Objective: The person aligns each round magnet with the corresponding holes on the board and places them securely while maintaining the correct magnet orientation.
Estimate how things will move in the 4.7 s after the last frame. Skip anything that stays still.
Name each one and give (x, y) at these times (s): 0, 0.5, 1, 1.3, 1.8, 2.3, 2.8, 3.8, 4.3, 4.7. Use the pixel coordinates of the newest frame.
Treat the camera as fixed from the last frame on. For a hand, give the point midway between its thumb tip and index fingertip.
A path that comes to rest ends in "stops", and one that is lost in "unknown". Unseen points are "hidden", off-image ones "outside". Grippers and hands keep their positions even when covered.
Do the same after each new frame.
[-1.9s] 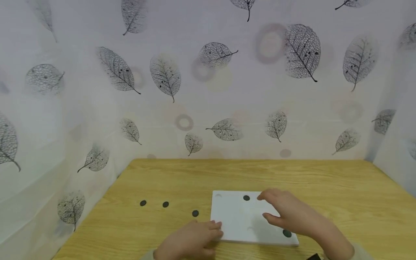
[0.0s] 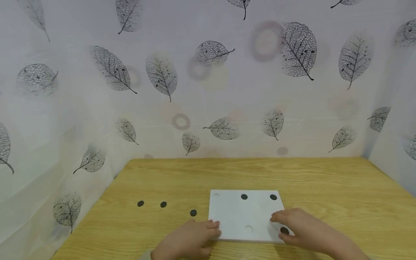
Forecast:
right hand: (275, 230) (276, 235) (277, 241) (280, 245) stops

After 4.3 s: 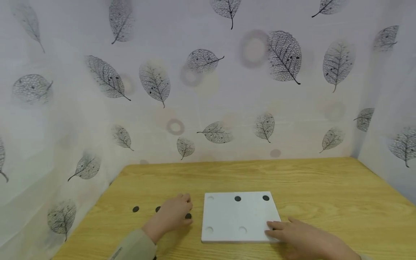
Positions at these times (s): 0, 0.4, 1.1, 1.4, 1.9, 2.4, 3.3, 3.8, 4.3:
black round magnet: (188, 216) (188, 216) (188, 214) (189, 215) (195, 212) (217, 214) (241, 230) (244, 232) (244, 232)
left hand: (189, 219) (187, 219) (187, 219) (188, 220) (194, 216) (214, 218) (240, 229) (242, 231) (242, 231)

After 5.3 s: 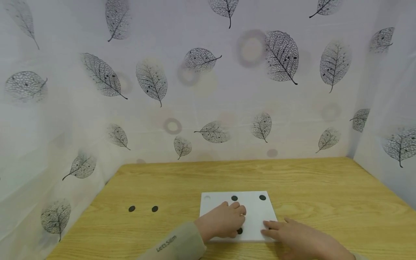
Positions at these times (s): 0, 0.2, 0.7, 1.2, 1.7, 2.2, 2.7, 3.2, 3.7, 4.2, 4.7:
black round magnet: (155, 209) (155, 209) (155, 209) (155, 209) (155, 209) (155, 208) (155, 208) (155, 208) (155, 207) (157, 207) (173, 201)
left hand: (238, 231) (236, 228) (228, 221) (213, 219) (189, 212) (173, 209) (162, 209) (156, 210) (154, 211) (154, 211) (173, 205)

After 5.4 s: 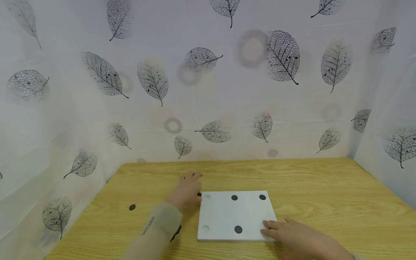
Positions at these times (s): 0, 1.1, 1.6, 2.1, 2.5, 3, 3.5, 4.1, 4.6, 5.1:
black round magnet: (200, 194) (207, 196) stops
left hand: (197, 199) (207, 199) (207, 199) (206, 200) (194, 199) (165, 198) (141, 204) (130, 206) (131, 208) (135, 208)

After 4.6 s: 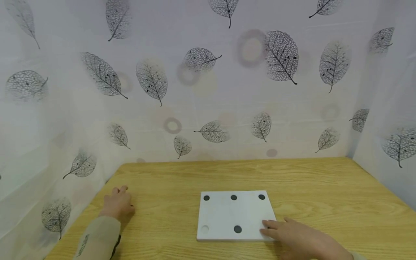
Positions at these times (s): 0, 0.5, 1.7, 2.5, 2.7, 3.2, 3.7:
black round magnet: (132, 206) (136, 205) (187, 209) (203, 226) (203, 227) (204, 229) hidden
left hand: (130, 209) (135, 208) (184, 212) (200, 230) stops

